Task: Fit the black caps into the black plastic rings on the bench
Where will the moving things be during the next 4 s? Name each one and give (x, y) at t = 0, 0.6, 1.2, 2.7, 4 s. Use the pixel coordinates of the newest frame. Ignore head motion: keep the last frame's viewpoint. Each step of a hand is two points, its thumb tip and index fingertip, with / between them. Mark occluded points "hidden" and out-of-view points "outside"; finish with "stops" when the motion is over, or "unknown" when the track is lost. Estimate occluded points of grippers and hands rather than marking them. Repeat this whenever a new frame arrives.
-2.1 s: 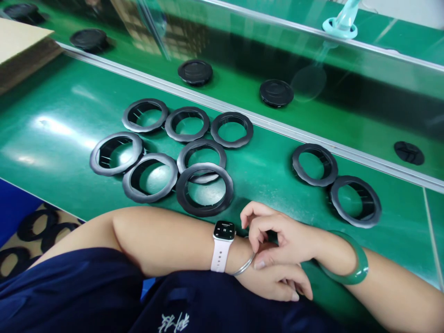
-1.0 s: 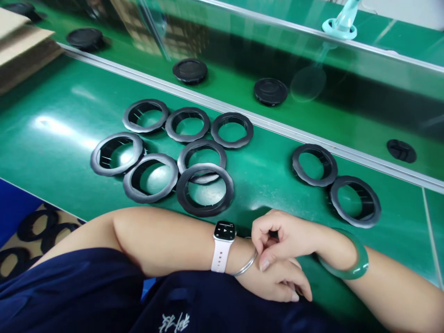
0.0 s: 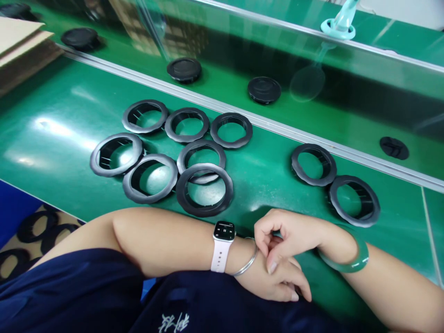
right hand: (277, 284)/(266, 257) (264, 282)/(255, 247) (257, 279)/(253, 248) (260, 279)/(258, 245) (267, 282)/(274, 253)

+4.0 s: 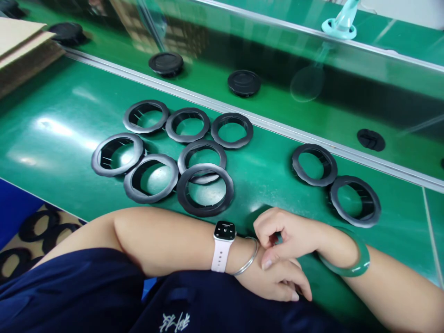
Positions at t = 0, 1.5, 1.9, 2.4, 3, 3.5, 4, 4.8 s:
black round cap: (371, 140) (371, 140) (371, 140) (371, 140) (371, 140) (371, 140) (371, 140) (340, 130)
left hand: (299, 304)/(308, 299) (300, 302)/(308, 299) (299, 302)/(309, 298) (299, 302)/(309, 299) (299, 301)/(314, 309) (299, 301)/(311, 304) (293, 296)/(310, 300) (287, 245)/(315, 241)
right hand: (268, 283)/(274, 253) (264, 281)/(262, 255) (265, 284)/(262, 254) (264, 282)/(262, 254) (249, 285)/(260, 257) (248, 280)/(259, 255) (278, 193)/(280, 191) (337, 126)/(340, 128)

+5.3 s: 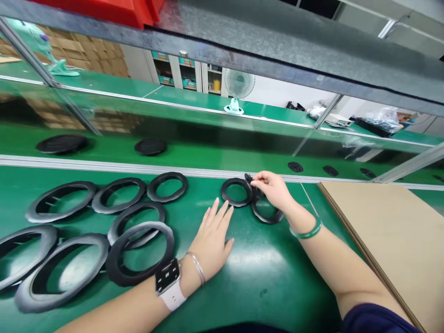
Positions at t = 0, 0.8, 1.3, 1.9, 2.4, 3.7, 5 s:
black plastic ring: (237, 192) (227, 224) (225, 226) (224, 228) (225, 229) (226, 231) (233, 152)
black round cap: (250, 182) (242, 202) (233, 219) (232, 223) (232, 224) (227, 231) (233, 152)
left hand: (229, 235)/(235, 208) (227, 237)/(221, 233) (228, 248)/(220, 230) (230, 249)/(217, 228) (228, 251)/(215, 229) (229, 255)/(213, 223) (220, 233)/(218, 223)
right hand: (251, 180)/(253, 181) (240, 205)/(240, 205) (230, 226)/(231, 223) (230, 230)/(231, 233) (228, 231)/(231, 233) (231, 217)/(231, 214) (232, 165)/(234, 155)

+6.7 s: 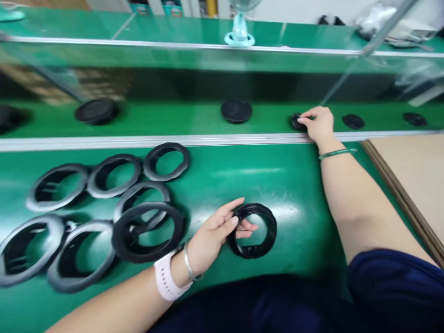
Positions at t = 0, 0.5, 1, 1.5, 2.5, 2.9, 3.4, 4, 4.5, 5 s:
black plastic ring: (252, 230) (252, 209) (241, 199) (238, 204) (233, 201) (233, 203) (234, 203) (234, 204) (233, 201) (235, 205)
black round cap: (300, 121) (275, 137) (272, 151) (251, 185) (238, 199) (238, 202) (237, 204) (237, 205) (239, 201) (237, 206)
left hand: (240, 216)/(243, 200) (242, 221)/(243, 200) (237, 215)/(239, 212) (244, 223)/(232, 208) (243, 223)/(225, 198) (240, 226)/(224, 202) (239, 227)/(226, 203) (240, 227)/(225, 205) (240, 223)/(224, 204) (242, 225)/(223, 199)
right hand: (299, 120)/(301, 117) (273, 133)/(274, 133) (270, 150)/(270, 150) (254, 183)/(251, 186) (246, 202)/(246, 208) (243, 205)/(242, 205) (240, 206)/(240, 205) (241, 207)/(238, 206) (243, 200)/(235, 188) (239, 193)/(242, 190)

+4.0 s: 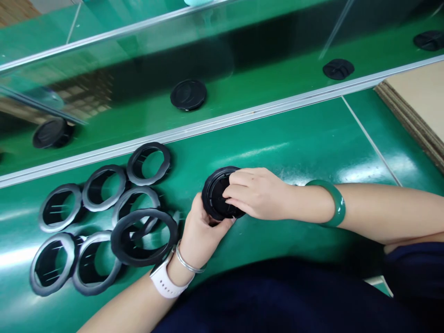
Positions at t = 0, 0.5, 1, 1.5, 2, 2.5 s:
black plastic ring: (225, 194) (223, 191) (226, 195) (222, 199) (224, 198) (261, 81)
black round cap: (224, 195) (221, 192) (226, 196) (222, 199) (224, 198) (261, 80)
left hand: (235, 216)/(217, 196) (233, 213)/(214, 196) (235, 214)/(214, 191) (218, 200)/(212, 193) (219, 197)/(216, 190) (233, 216)/(230, 193)
right hand: (228, 197)/(227, 196) (225, 190)/(216, 178) (225, 182)/(228, 178) (224, 214)/(221, 183) (223, 209)/(224, 183) (249, 105)/(250, 87)

